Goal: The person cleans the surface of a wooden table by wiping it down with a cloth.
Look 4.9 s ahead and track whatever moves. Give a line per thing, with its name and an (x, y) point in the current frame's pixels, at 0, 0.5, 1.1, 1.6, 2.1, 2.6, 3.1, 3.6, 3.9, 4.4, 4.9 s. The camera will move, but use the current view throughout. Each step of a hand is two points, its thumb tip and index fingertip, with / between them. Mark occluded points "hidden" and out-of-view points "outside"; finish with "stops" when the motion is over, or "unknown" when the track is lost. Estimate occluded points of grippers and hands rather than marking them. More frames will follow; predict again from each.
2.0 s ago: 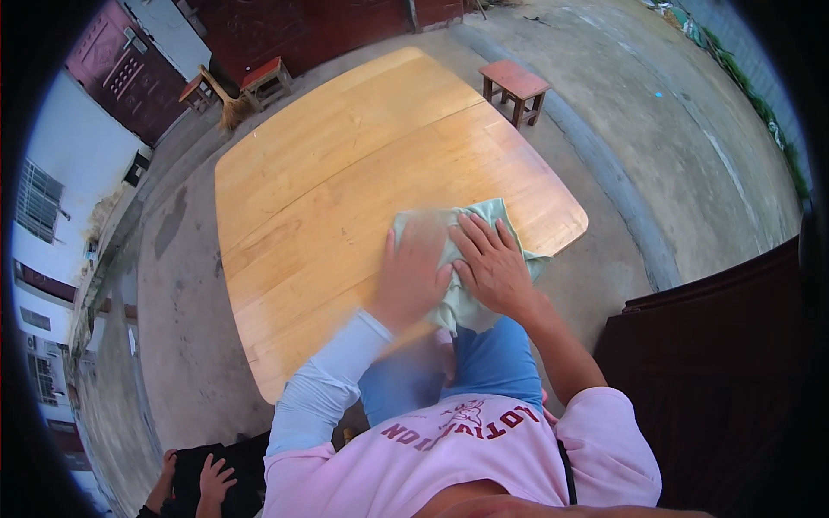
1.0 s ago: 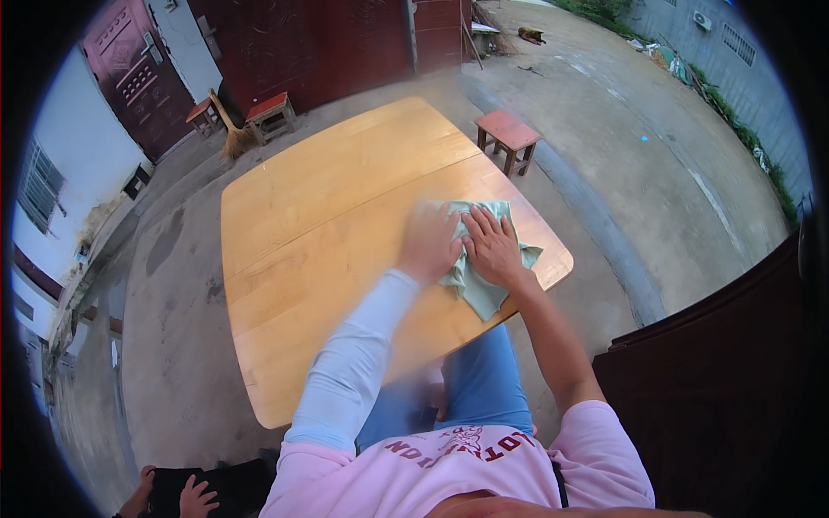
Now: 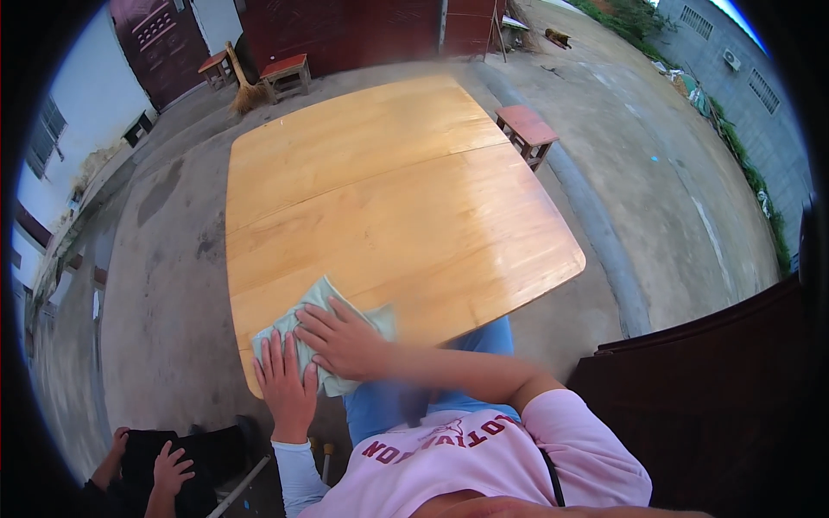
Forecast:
light green cloth: (319, 337) (353, 327) (515, 265) (485, 277) (353, 311) (322, 298) (443, 233) (512, 240) (447, 242) (301, 315) (359, 307)
left hand: (314, 365)/(291, 335) (351, 346)/(329, 315) (508, 268)/(510, 235) (480, 283)/(481, 249) (344, 323)/(327, 290) (303, 304)/(282, 276) (428, 228)/(414, 202) (502, 238)/(497, 208) (428, 236)/(423, 205) (285, 330)/(266, 303) (361, 311)/(337, 275)
right hand: (315, 359)/(300, 327) (356, 341)/(345, 310) (518, 266)/(523, 240) (486, 278)/(490, 248) (347, 314)/(338, 282) (311, 293)/(292, 271) (437, 221)/(428, 198) (508, 233)/(509, 206) (435, 231)/(433, 201) (299, 338)/(281, 320) (599, 466)/(568, 463)

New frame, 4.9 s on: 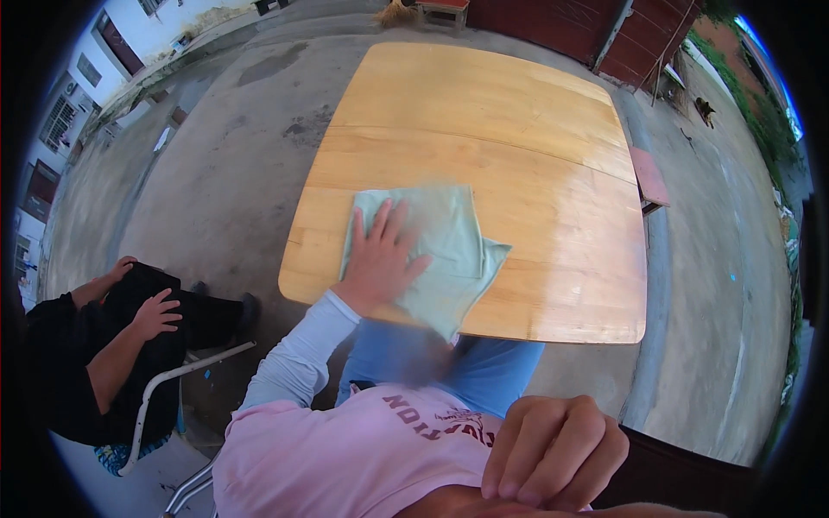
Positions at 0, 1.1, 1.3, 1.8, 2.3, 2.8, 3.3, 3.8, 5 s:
light green cloth: (425, 253) (418, 285) (376, 279) (424, 283) (577, 300) (536, 295) (432, 245) (455, 186) (499, 241)
left hand: (425, 258)/(420, 213) (424, 321)/(425, 272) (363, 303)/(361, 260) (388, 279)/(392, 241) (572, 306)/(586, 271) (521, 292)/(535, 262) (400, 241)/(402, 202) (436, 166)/(441, 140) (476, 231)/(489, 196)
right hand: outside/(557, 509) (439, 360)/(426, 344) (361, 284)/(370, 241) (403, 287)/(413, 247) (578, 300)/(594, 275) (531, 287)/(550, 259) (413, 230)/(416, 199) (446, 164)/(453, 147) (489, 231)/(497, 196)

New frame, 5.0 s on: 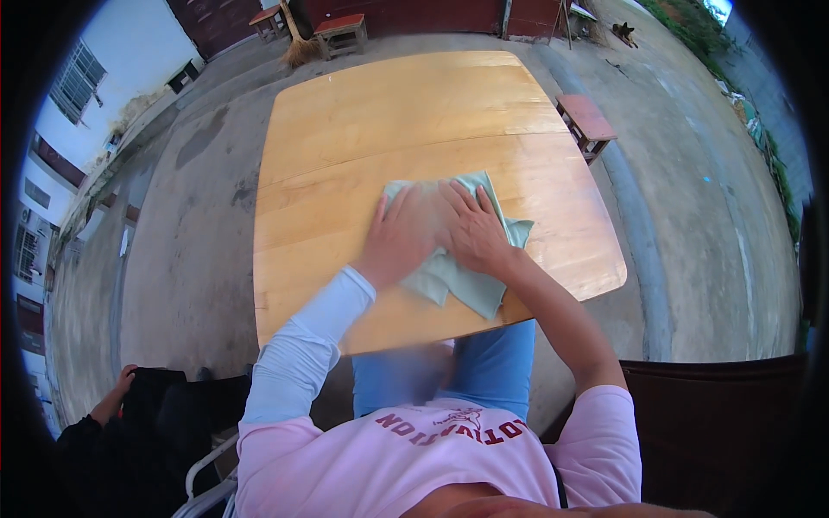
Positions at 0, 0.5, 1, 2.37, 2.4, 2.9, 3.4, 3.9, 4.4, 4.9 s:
light green cloth: (453, 238) (454, 179) (451, 282) (423, 235) (422, 243) (462, 280) (490, 179) (490, 201) (509, 271) (541, 184)
left hand: (429, 236)/(428, 198) (433, 174)/(428, 149) (428, 286)/(424, 246) (399, 233)/(392, 198) (400, 244)/(392, 207) (453, 309)/(446, 255) (483, 184)/(479, 152) (478, 205)/(475, 172) (490, 296)/(492, 247) (532, 188)/(529, 153)
right hand: (441, 232)/(438, 196) (439, 162)/(439, 140) (441, 280)/(441, 241) (412, 233)/(408, 201) (412, 241)/(409, 210) (459, 293)/(457, 252) (484, 174)/(483, 151) (484, 198)/(485, 172) (505, 280)/(508, 247) (536, 168)/(534, 149)

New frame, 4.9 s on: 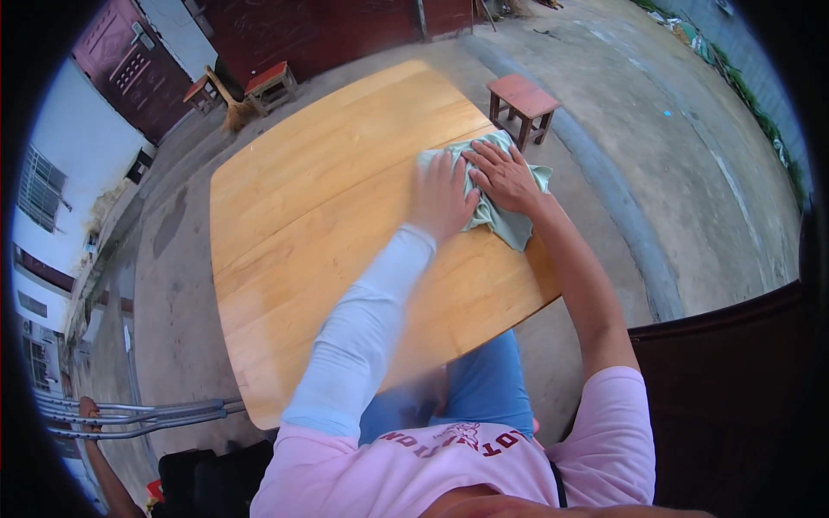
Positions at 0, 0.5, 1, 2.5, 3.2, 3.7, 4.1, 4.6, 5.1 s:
light green cloth: (484, 186) (481, 177) (529, 256) (283, 298) (289, 302) (344, 352) (311, 280) (305, 264) (374, 351)
left hand: (475, 194)/(462, 159) (473, 179)/(461, 148) (516, 266)/(516, 226) (260, 310)/(244, 288) (278, 310)/(257, 291) (350, 376)/(315, 343) (294, 285)/(279, 261) (291, 266)/(275, 245) (369, 375)/(342, 343)
right hand: (474, 173)/(468, 151) (477, 165)/(473, 143) (528, 252)/(535, 223) (264, 301)/(251, 279) (280, 305)/(269, 282) (351, 372)/(328, 339) (301, 283)/(286, 260) (294, 262)/(290, 247) (380, 377)/(359, 343)

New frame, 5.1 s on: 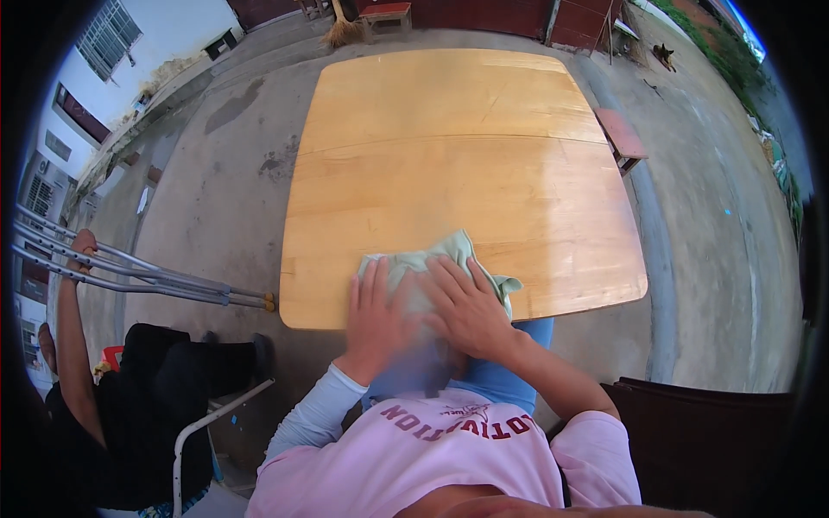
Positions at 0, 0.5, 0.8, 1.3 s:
light green cloth: (434, 287) (447, 260) (446, 193) (447, 187)
left hand: (418, 309)/(405, 268) (431, 260)/(426, 216) (432, 193)/(426, 156) (432, 181)/(424, 152)
right hand: (428, 315)/(424, 274) (442, 262)/(442, 222) (444, 186)/(441, 157) (441, 186)/(441, 156)

